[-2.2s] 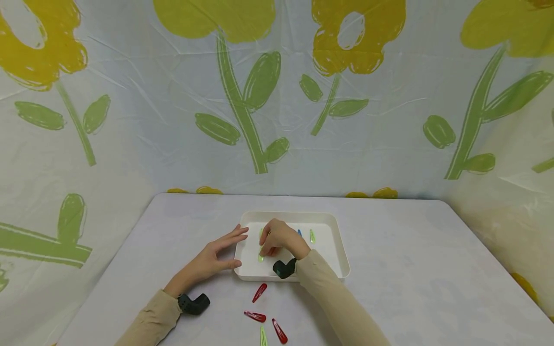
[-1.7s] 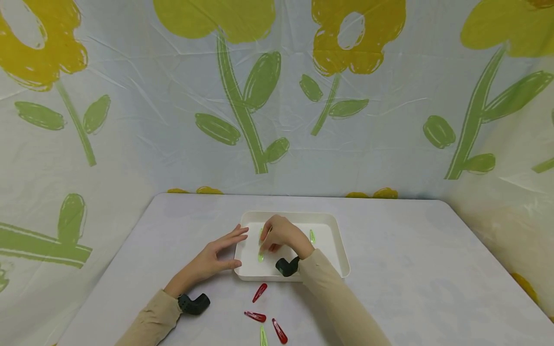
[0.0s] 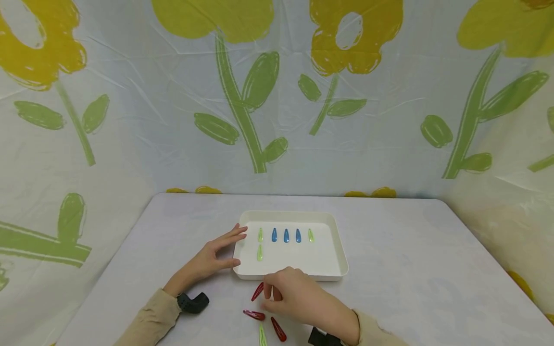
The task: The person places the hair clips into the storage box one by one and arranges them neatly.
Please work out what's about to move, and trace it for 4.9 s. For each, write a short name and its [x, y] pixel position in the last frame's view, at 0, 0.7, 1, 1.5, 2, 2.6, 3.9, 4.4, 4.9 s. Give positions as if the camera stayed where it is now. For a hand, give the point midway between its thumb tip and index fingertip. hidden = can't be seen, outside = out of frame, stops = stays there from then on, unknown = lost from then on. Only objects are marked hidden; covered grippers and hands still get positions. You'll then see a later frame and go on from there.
red hair clip: [279, 330] [279, 330] [277, 328] [275, 330] [275, 327] [274, 328] [272, 319] [270, 310] [269, 298]
right hand: [266, 307] [280, 337] [283, 336] [284, 336] [287, 336] [286, 331] [280, 325] [277, 316] [275, 304]

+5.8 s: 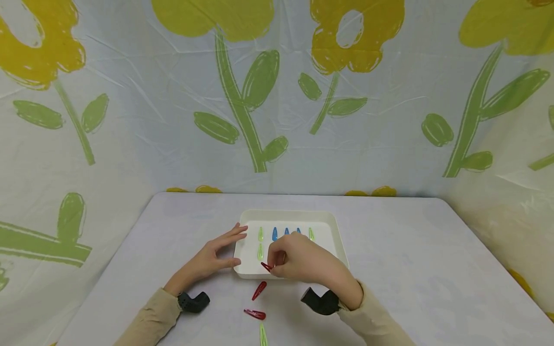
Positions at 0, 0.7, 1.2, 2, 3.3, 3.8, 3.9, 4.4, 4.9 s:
red hair clip: [267, 267] [269, 246] [273, 232] [277, 225] [277, 241] [276, 248] [276, 249] stops
right hand: [274, 273] [275, 254] [274, 237] [276, 220] [277, 236] [277, 244] stops

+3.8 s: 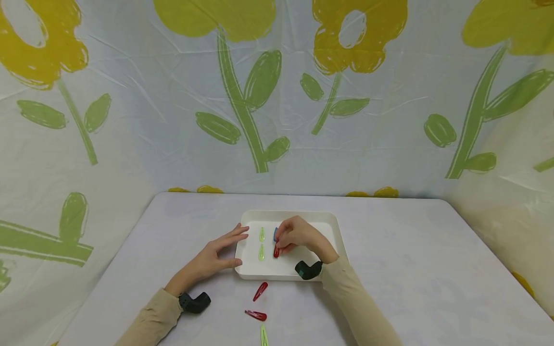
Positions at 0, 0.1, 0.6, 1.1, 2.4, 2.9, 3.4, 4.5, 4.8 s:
right hand: [278, 244] [278, 245] [279, 249] [278, 249] [279, 250] [279, 250] [279, 243] [262, 274] [254, 296]

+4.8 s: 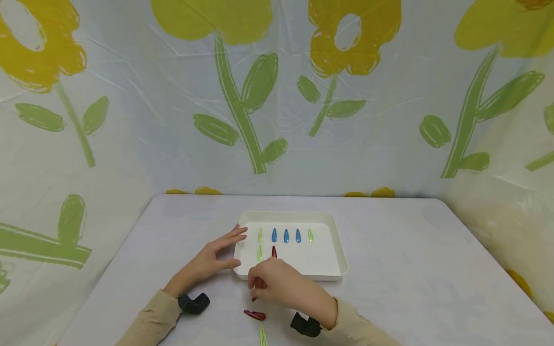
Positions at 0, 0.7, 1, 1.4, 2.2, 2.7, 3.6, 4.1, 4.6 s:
red hair clip: [255, 315] [255, 315] [249, 313] [249, 314] [248, 313] [249, 311] [254, 300] [261, 292] [261, 281]
right hand: [252, 296] [253, 317] [252, 318] [253, 319] [253, 318] [254, 315] [251, 305] [254, 295] [258, 286]

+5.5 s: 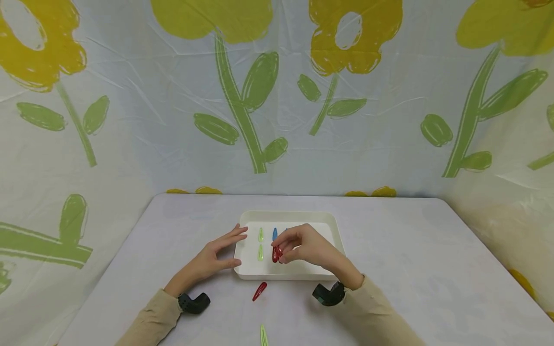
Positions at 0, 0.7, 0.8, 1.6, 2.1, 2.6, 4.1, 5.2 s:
right hand: [277, 256] [284, 245] [285, 245] [287, 253] [285, 257] [285, 260] [287, 257] [288, 256]

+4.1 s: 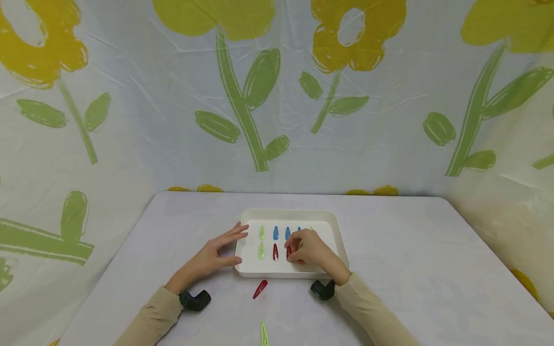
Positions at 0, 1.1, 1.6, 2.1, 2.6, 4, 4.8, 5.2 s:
red hair clip: [261, 288] [261, 288] [261, 288] [261, 288] [261, 288] [257, 299] [261, 303] [264, 306]
right hand: [288, 256] [289, 254] [290, 249] [278, 249] [258, 275] [256, 303] [263, 308] [266, 310]

